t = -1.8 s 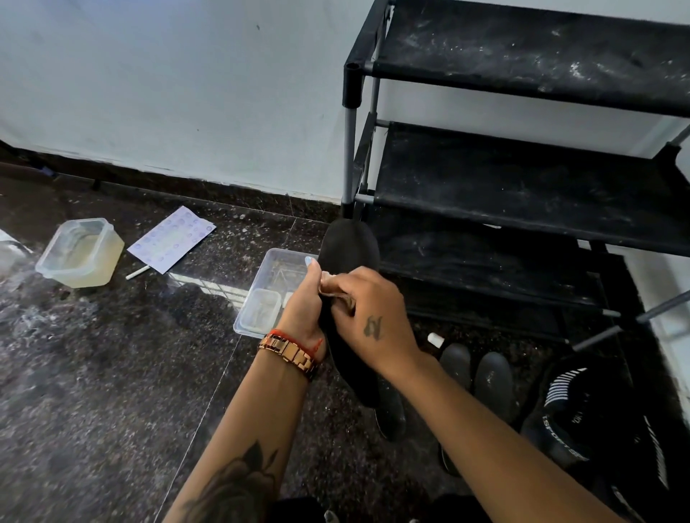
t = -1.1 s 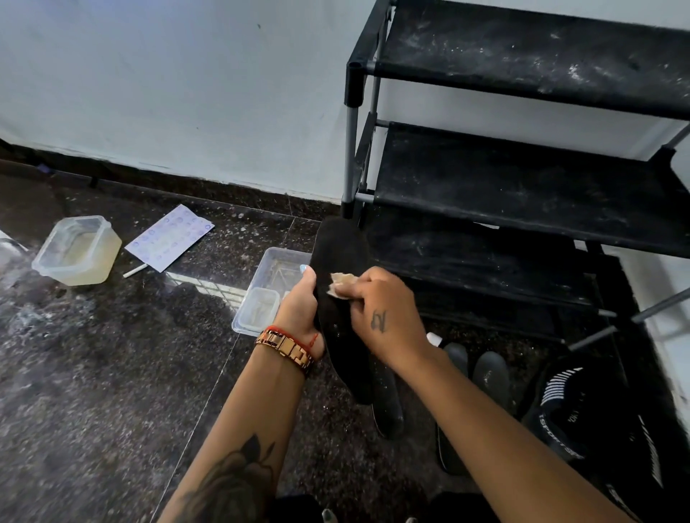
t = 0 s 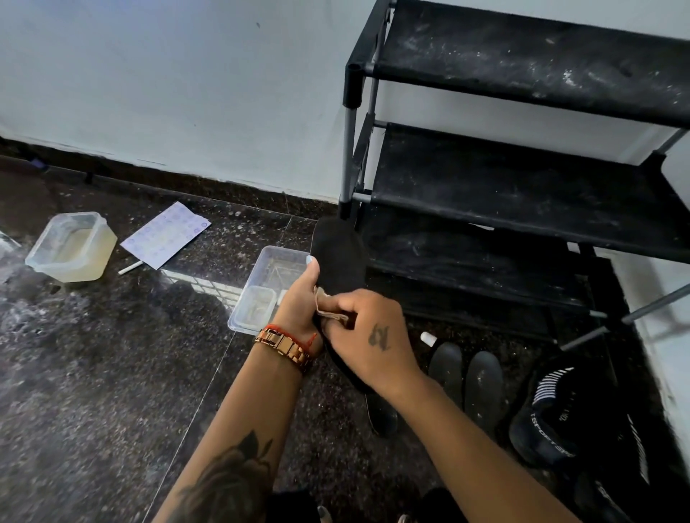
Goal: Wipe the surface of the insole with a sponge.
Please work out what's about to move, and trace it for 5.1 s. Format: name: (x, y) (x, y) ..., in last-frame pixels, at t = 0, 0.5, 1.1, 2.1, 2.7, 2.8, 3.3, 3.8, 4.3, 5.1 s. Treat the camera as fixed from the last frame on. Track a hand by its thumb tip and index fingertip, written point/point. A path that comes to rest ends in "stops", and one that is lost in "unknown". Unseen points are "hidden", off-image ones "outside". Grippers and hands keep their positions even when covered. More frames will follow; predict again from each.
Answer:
black insole: (341, 291) (335, 309) (339, 308) (339, 314) (340, 312) (345, 300) (345, 301) (346, 302) (348, 301) (355, 299)
small beige sponge: (327, 305) (348, 284) (351, 279) (346, 299) (348, 297) (364, 286) (360, 294) (361, 283) (360, 267) (400, 265)
left hand: (320, 260)/(356, 274) (334, 263)/(363, 277) (335, 266)/(363, 283) (337, 267)/(362, 287) (331, 267)/(359, 281) (336, 268)/(362, 278) (332, 268)/(361, 279) (325, 264)/(362, 277) (328, 265)/(361, 274) (331, 262)/(368, 274)
right hand: (322, 310)/(307, 301) (348, 286)/(339, 279) (361, 292)/(344, 275) (350, 301)/(334, 288) (351, 295)/(339, 291) (373, 289)/(356, 277) (371, 296)/(352, 284) (360, 287)/(346, 274) (362, 281)/(352, 257) (404, 268)/(398, 242)

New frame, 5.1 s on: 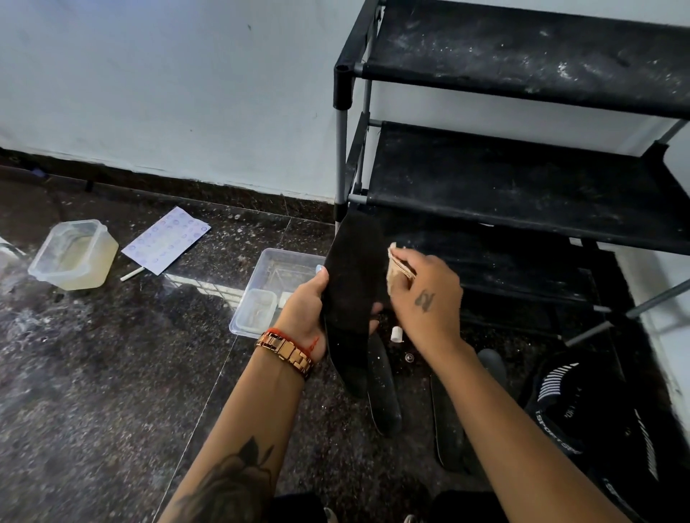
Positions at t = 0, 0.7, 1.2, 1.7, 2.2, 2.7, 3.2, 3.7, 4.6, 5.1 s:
black insole: (353, 302) (345, 314) (352, 309) (353, 308) (353, 304) (352, 303) (355, 301) (361, 305) (349, 321) (347, 268)
small beige sponge: (397, 266) (343, 273) (354, 268) (362, 266) (381, 266) (386, 263) (381, 264) (393, 264) (347, 295) (332, 305)
left hand: (327, 265)/(365, 276) (336, 266)/(369, 279) (334, 263)/(374, 281) (335, 264)/(380, 280) (331, 264)/(368, 277) (330, 263)/(368, 279) (337, 259)/(375, 277) (355, 275)/(368, 265) (333, 260)/(376, 286) (328, 264)/(369, 287)
right hand: (400, 269)/(394, 243) (346, 278)/(336, 257) (359, 264)/(354, 264) (369, 264)/(363, 239) (400, 265)/(380, 255) (388, 259)/(387, 260) (389, 259)/(385, 255) (406, 265)/(396, 242) (330, 285)/(330, 276) (321, 296)/(319, 287)

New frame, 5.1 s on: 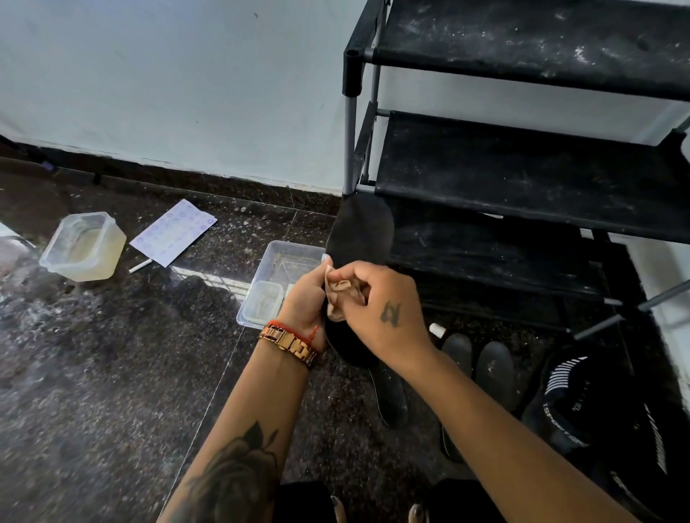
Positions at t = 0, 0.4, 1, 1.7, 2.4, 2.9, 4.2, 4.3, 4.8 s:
black insole: (356, 259) (350, 278) (341, 279) (351, 275) (355, 278) stops
small beige sponge: (341, 295) (372, 269) (354, 286) (340, 313) (347, 310) (348, 309) (369, 312) (385, 302) (360, 324)
left hand: (336, 255)/(378, 278) (335, 248)/(380, 260) (335, 254)/(376, 272) (327, 259)/(369, 273) (332, 260)/(373, 275) (331, 259)/(374, 278) (332, 260)/(373, 273) (335, 259)/(378, 275) (332, 261)/(371, 274)
right hand: (329, 287)/(327, 278) (374, 265)/(364, 254) (352, 278)/(347, 273) (332, 310)/(327, 305) (359, 314)/(347, 306) (337, 307)/(326, 299) (380, 314)/(360, 312) (395, 304)/(376, 299) (370, 318)/(352, 320)

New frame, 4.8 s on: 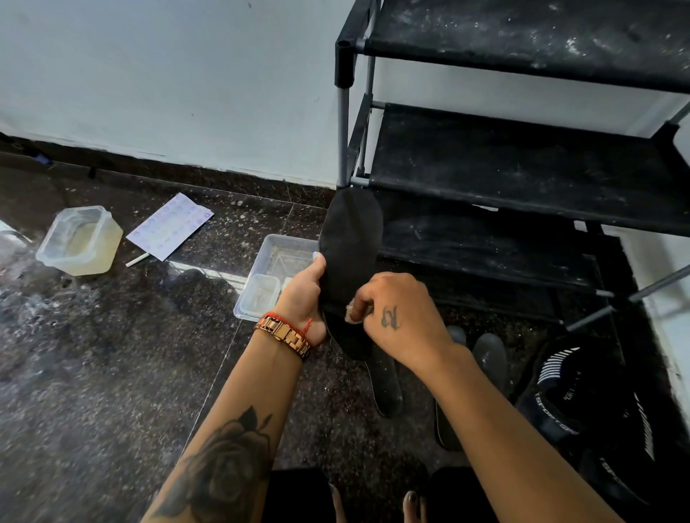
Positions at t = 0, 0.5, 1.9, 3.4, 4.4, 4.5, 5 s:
black insole: (348, 272) (345, 271) (349, 295) (358, 297) (380, 310) (380, 310) (392, 317)
small beige sponge: (354, 314) (340, 313) (362, 313) (381, 282) (403, 252) (413, 251) (388, 262)
left hand: (326, 252)/(364, 264) (325, 252)/(362, 264) (338, 280)/(373, 296) (353, 304)/(365, 269) (357, 327)/(368, 260) (357, 326)/(367, 259) (360, 333)/(376, 266)
right hand: (363, 307)/(346, 310) (353, 313)/(334, 316) (356, 314)/(348, 302) (387, 284)/(371, 271) (419, 251)/(401, 237) (428, 249)/(413, 230) (401, 254)/(383, 247)

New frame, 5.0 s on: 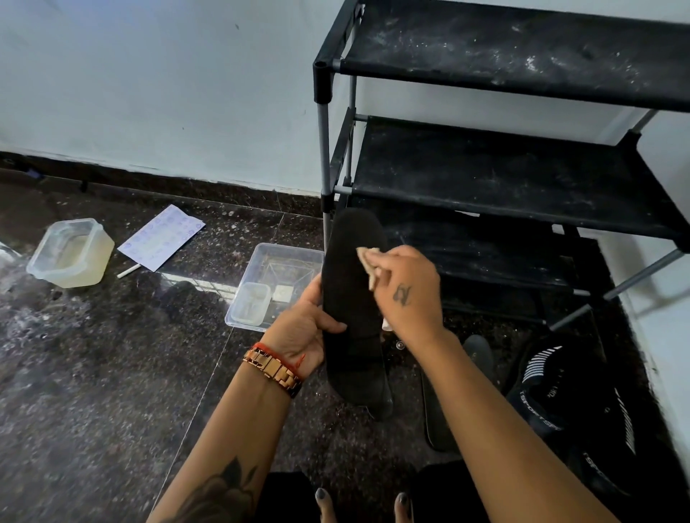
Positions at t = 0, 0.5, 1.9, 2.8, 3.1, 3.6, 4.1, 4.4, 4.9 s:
black insole: (353, 305) (342, 338) (326, 364) (344, 434) stops
black insole: (381, 411) (381, 411) (381, 411) (383, 365) (461, 485) (467, 453) (455, 397) (445, 366) (454, 350)
small beige sponge: (369, 265) (360, 311) (366, 360) (387, 348) (400, 322) (415, 348) (365, 292) (398, 267) (412, 266)
left hand: (343, 333)/(357, 269) (328, 329)/(333, 307) (328, 370)/(321, 363) (363, 361)/(380, 360) (368, 330)/(380, 332) (319, 264)/(392, 273) (341, 261)/(410, 271) (346, 265)/(403, 267) (348, 265)/(404, 269)
right hand: (380, 257)/(364, 251) (360, 307)/(350, 293) (366, 354)/(364, 352) (393, 346)/(388, 336) (398, 324)/(398, 306) (402, 336)/(397, 323) (364, 292)/(350, 270) (409, 265)/(389, 251) (419, 264)/(405, 248)

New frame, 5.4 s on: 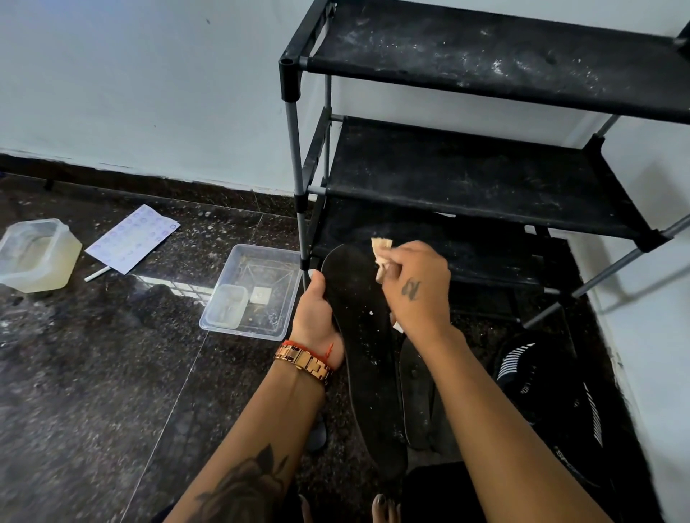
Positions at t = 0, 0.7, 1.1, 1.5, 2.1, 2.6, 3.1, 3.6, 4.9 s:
small beige sponge: (382, 254) (336, 265) (349, 260) (379, 251) (334, 250) (334, 252) (343, 254) (347, 250) (362, 257)
right hand: (393, 262)/(377, 248) (341, 277)/(331, 266) (359, 267)/(349, 234) (393, 262)/(379, 240) (362, 276)/(334, 239) (361, 275)/(332, 242) (369, 273)/(340, 241) (374, 275)/(346, 236) (374, 261)/(360, 249)

